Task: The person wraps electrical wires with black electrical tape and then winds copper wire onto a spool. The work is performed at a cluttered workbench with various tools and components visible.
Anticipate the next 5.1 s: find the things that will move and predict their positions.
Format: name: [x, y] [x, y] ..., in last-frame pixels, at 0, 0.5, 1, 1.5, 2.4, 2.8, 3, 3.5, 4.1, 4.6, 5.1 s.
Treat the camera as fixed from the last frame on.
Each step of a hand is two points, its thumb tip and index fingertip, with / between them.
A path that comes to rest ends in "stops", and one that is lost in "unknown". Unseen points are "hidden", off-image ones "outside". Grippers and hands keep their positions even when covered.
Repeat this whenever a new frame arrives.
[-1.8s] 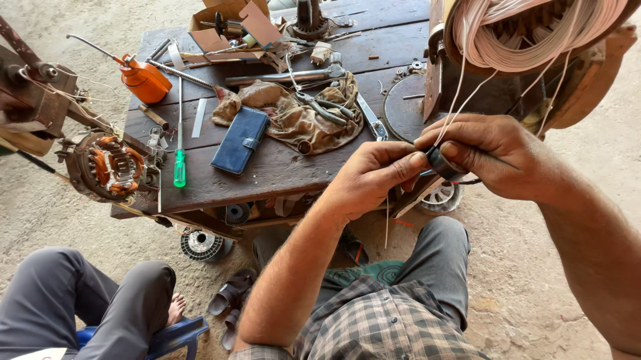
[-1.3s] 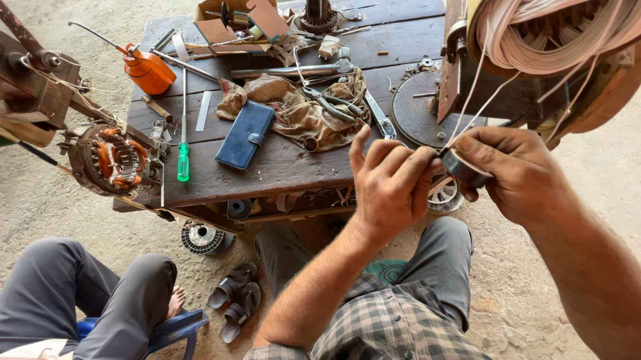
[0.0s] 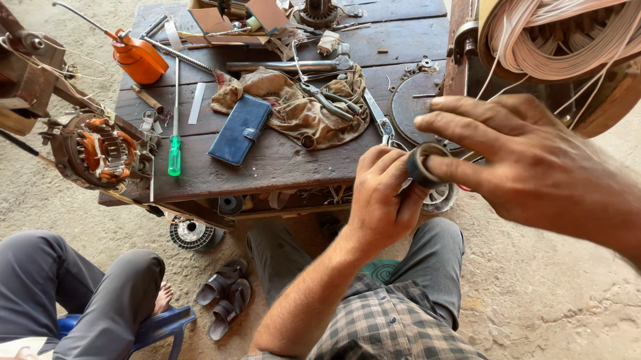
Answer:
black electrical tape roll: [429, 165] [467, 145] [474, 157] [470, 183] [452, 135] [474, 168] [483, 182] [447, 187] [456, 140] [453, 167] [450, 193]
black cable spliced to white lead wires: hidden [457, 173] [464, 164] [448, 158] [453, 162] [471, 171] [481, 165] [474, 166] [449, 170] stops
left hand: [428, 178]/[430, 153] [475, 208]/[468, 138] [479, 187]/[468, 130] [459, 172]/[465, 157] [483, 202]/[449, 116] [489, 200]/[474, 145] [467, 177]/[471, 151] [446, 177]/[471, 179] [457, 209]/[438, 134] [464, 180]/[464, 145] [448, 184]/[470, 189]
right hand: [456, 181]/[426, 167] [477, 176]/[469, 124] [473, 162]/[470, 142] [493, 165]/[462, 149] [483, 142]/[501, 140] [494, 161]/[498, 147] [511, 165]/[486, 148] [493, 173]/[474, 155] [478, 153]/[494, 145] [473, 178]/[482, 150] [507, 180]/[470, 162]

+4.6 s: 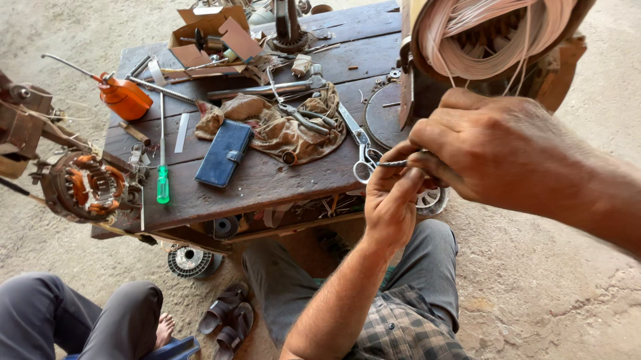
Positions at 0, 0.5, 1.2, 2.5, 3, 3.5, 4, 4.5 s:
black electrical tape roll: [402, 165] [403, 188] hidden [392, 177] [419, 151] [418, 169] [417, 188] [436, 198]
black cable spliced to white lead wires: [403, 163] [404, 166] [403, 173] [415, 179] [414, 179] [417, 168] [421, 167] [429, 172]
left hand: [417, 175]/[414, 144] [400, 180]/[421, 183] [390, 213]/[389, 132] [382, 176]/[410, 200] [443, 218]/[404, 140] [417, 184]/[416, 153] [421, 178]/[423, 153] [444, 192]/[414, 136]
right hand: [418, 172]/[424, 147] [451, 171]/[417, 158] [421, 150]/[448, 150] [435, 171]/[420, 158] [430, 167]/[460, 163] [417, 181]/[410, 145] [458, 53]/[457, 10] [480, 41]/[482, 5]

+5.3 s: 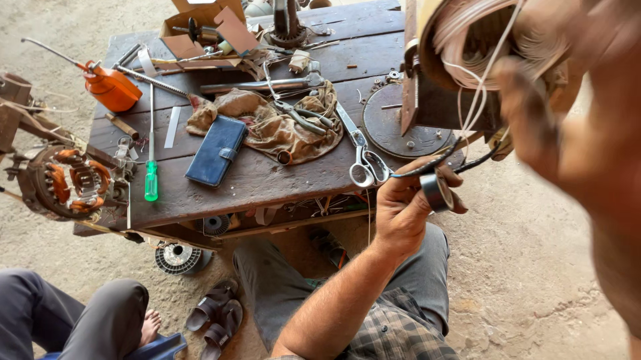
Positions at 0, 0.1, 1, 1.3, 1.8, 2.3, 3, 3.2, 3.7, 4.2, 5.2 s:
black electrical tape roll: [436, 192] [432, 192] [406, 176] [431, 152] [451, 178] [469, 202] [436, 166] [456, 161] [464, 203] [435, 208] [466, 204]
black cable spliced to white lead wires: [430, 167] [426, 165] [420, 173] [428, 181] [456, 181] [458, 182] [451, 189] [455, 188] [456, 184] [456, 178] [452, 184]
left hand: [428, 192]/[434, 161] [423, 191]/[431, 168] [394, 179]/[428, 188] [447, 232]/[418, 149] [463, 195]/[456, 165] [465, 196]/[472, 176] [425, 196]/[442, 147] [461, 215]/[434, 134] [460, 201]/[464, 181] [440, 202]/[456, 205] [456, 199]/[461, 176]
right hand: [513, 83]/[513, 42] [469, 148]/[444, 135] [450, 169]/[428, 153] [463, 163]/[473, 157] [483, 176]/[469, 160] [495, 188]/[466, 174] [461, 189]/[474, 170] [476, 176]/[493, 165] [484, 201]/[452, 173] [481, 195]/[454, 177] [476, 202]/[449, 177]

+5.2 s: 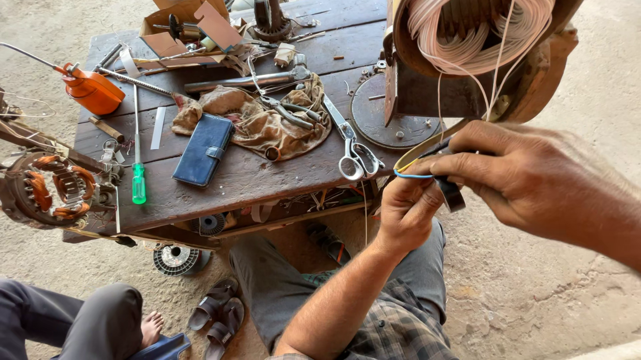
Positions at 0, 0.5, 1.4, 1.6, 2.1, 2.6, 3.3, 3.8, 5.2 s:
black electrical tape roll: [450, 193] [413, 191] [449, 200] [420, 201] [438, 151] [436, 206] [408, 162] [418, 178] [434, 167]
black cable spliced to white lead wires: [434, 174] [436, 182] [437, 179] [435, 170] [428, 174] [440, 176] [448, 172] [450, 174] [440, 163]
left hand: [440, 189]/[444, 165] [406, 178]/[431, 200] [439, 193]/[447, 172] [423, 190]/[442, 192] [378, 187]/[436, 144] [447, 234]/[431, 178] [409, 191]/[377, 137] [416, 198]/[391, 129] [418, 190]/[429, 165]
right hand: [458, 191]/[430, 167] [449, 201]/[447, 173] [466, 191]/[442, 167] [454, 194]/[441, 174] [438, 180]/[462, 162] [457, 193]/[455, 173] [456, 160]/[468, 154] [434, 184]/[407, 152] [407, 167]/[425, 139]

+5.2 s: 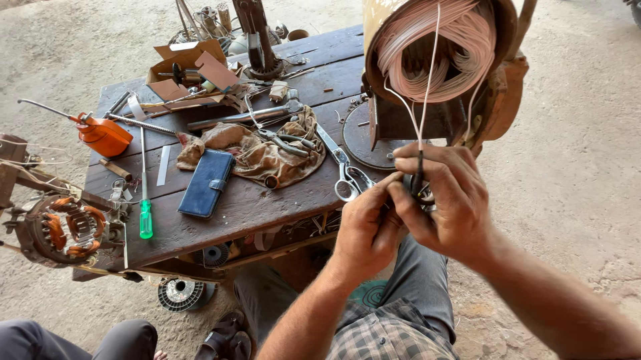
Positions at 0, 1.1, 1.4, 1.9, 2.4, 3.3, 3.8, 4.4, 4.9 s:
black electrical tape roll: [412, 184] [406, 176] [407, 188] [418, 206] [399, 172] [401, 199] [386, 161] [418, 187] [397, 191]
black cable spliced to white lead wires: [417, 180] [425, 182] [412, 182] [416, 172] [416, 180] [400, 168] [408, 168] [404, 177] [401, 164]
left hand: [401, 205]/[408, 183] [413, 210]/[406, 204] [399, 198]/[397, 185] [399, 189]/[401, 168] [402, 202]/[397, 200] [378, 188]/[388, 166] [386, 194]/[384, 188] [399, 194]/[399, 179] [383, 182]/[391, 160]
right hand: [387, 186]/[399, 160] [402, 184]/[419, 163] [410, 200]/[393, 168] [426, 197]/[412, 196] [385, 186]/[399, 134] [413, 195]/[398, 179] [376, 165]/[396, 136] [414, 182]/[396, 160] [434, 184]/[410, 181]

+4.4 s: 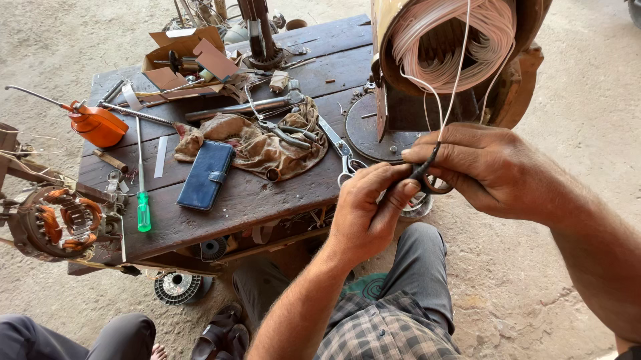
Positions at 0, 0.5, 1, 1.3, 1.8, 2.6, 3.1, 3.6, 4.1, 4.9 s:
black electrical tape roll: [435, 180] [410, 184] [428, 149] [445, 177] [437, 183] [441, 178] [444, 175] [403, 144] [440, 165] [416, 161]
black cable spliced to white lead wires: [421, 170] [416, 156] [438, 155] [427, 168] [416, 162] [424, 160] [420, 156] [429, 149] [415, 152] [408, 159]
left hand: [416, 187]/[415, 172] [397, 174]/[406, 152] [416, 179]/[413, 169] [426, 190]/[429, 181] [408, 173]/[406, 164] [412, 172]/[408, 161] [414, 162]/[411, 151] [419, 170]/[414, 159] [409, 160]/[402, 151] [408, 169]/[401, 157]
right hand: [431, 175]/[413, 152] [449, 178]/[423, 175] [412, 150]/[398, 136] [441, 171]/[410, 148] [434, 171]/[416, 160] [407, 137]/[397, 132] [438, 157]/[427, 156] [415, 162]/[417, 133] [434, 148]/[419, 146] [405, 132]/[394, 129]

